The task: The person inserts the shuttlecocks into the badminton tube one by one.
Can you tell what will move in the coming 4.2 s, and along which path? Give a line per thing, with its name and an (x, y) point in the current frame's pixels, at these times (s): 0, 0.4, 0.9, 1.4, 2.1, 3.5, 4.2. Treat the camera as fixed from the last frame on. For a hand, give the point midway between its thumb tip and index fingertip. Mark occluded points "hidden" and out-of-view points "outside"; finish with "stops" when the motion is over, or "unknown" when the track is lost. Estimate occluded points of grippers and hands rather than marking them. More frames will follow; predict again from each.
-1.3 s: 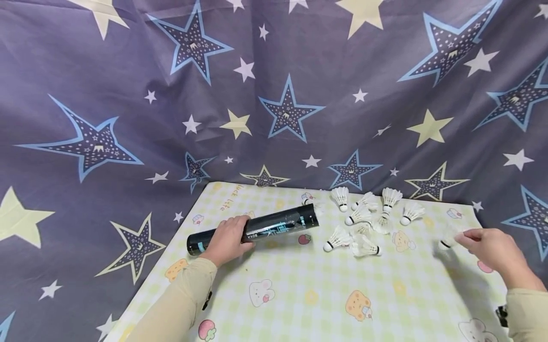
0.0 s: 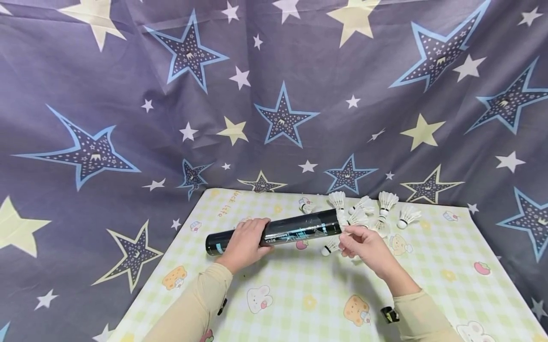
black badminton tube: (274, 233) (276, 233) (270, 234) (258, 238) (257, 240) (257, 242) (263, 242)
white feather shuttlecock: (363, 251) (363, 251) (363, 251) (363, 251) (356, 250) (373, 240) (363, 229)
left hand: (265, 233) (267, 233) (261, 234) (251, 237) (251, 239) (252, 241) (257, 241)
right hand: (333, 233) (323, 241) (333, 235) (371, 241) (355, 251) (373, 243) (366, 233)

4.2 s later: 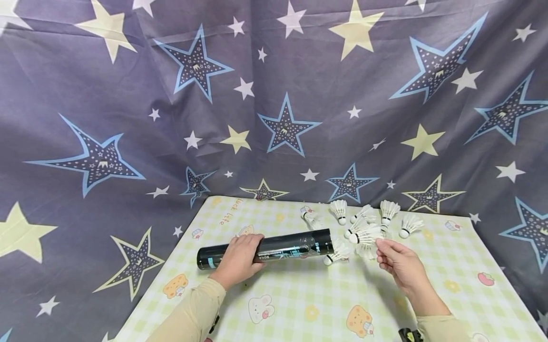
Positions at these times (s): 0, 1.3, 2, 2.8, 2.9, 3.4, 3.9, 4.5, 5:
black badminton tube: (265, 249) (272, 249) (275, 249) (277, 252) (277, 252) (277, 253) (277, 251) (271, 247) (270, 248)
white feather shuttlecock: (366, 237) (342, 243) hidden hidden hidden hidden hidden hidden hidden
left hand: (259, 248) (264, 248) (267, 248) (269, 251) (269, 251) (270, 252) (270, 250) (265, 246) (263, 247)
right hand: (368, 241) (332, 248) (326, 254) (321, 264) (321, 264) (321, 265) (330, 259) (340, 248) (337, 251)

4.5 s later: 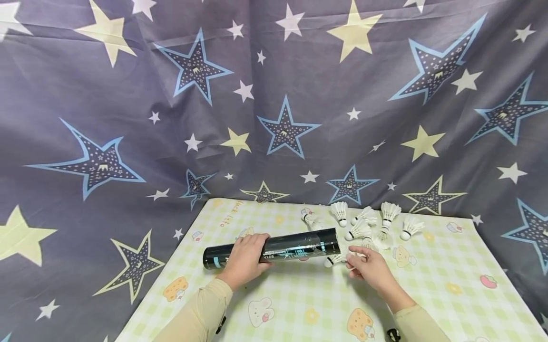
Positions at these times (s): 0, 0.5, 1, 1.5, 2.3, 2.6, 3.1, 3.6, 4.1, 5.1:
white feather shuttlecock: (337, 257) (338, 257) (341, 257) (342, 257) (343, 255) (345, 252) (348, 247) (350, 242) (347, 241) (341, 246)
right hand: (340, 250) (337, 254) (341, 254) (342, 254) (342, 254) (344, 252) (348, 247) (352, 240) (347, 240) (331, 248)

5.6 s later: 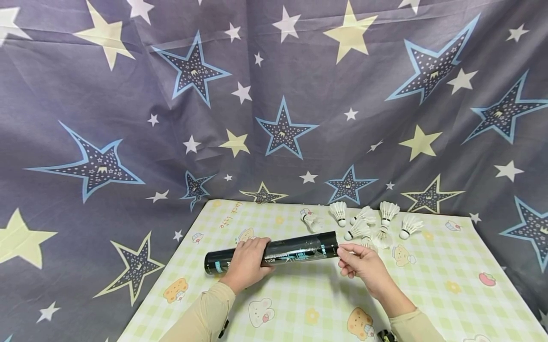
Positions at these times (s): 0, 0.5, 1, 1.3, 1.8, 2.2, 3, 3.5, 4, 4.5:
right hand: (329, 249) (328, 251) (341, 245) (354, 244) (357, 248) (359, 248) (366, 245) (365, 244) (363, 245) (364, 249)

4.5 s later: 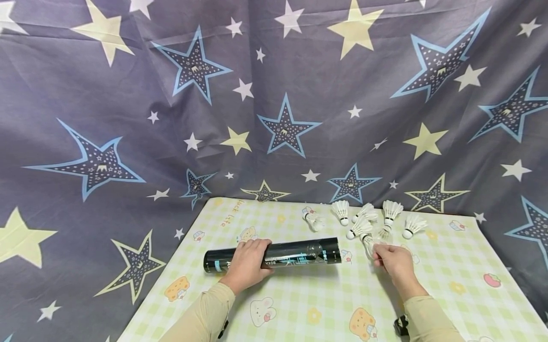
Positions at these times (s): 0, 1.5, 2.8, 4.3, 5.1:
white feather shuttlecock: (371, 245) (350, 252) hidden hidden hidden
right hand: (366, 248) (343, 256) (330, 262) (375, 229) (375, 227)

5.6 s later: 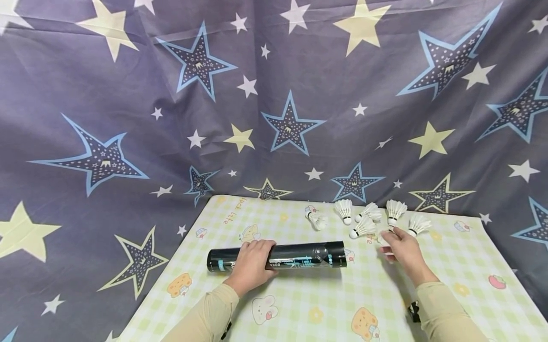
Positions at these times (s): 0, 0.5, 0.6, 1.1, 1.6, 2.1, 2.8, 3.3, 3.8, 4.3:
white feather shuttlecock: (385, 237) (386, 237) (386, 237) (390, 238) (394, 236) (388, 233) (364, 252) (355, 255) (352, 257) hidden
right hand: (381, 228) (381, 228) (382, 229) (384, 232) (386, 231) (387, 236) (366, 248) (352, 253) (344, 253) (344, 258)

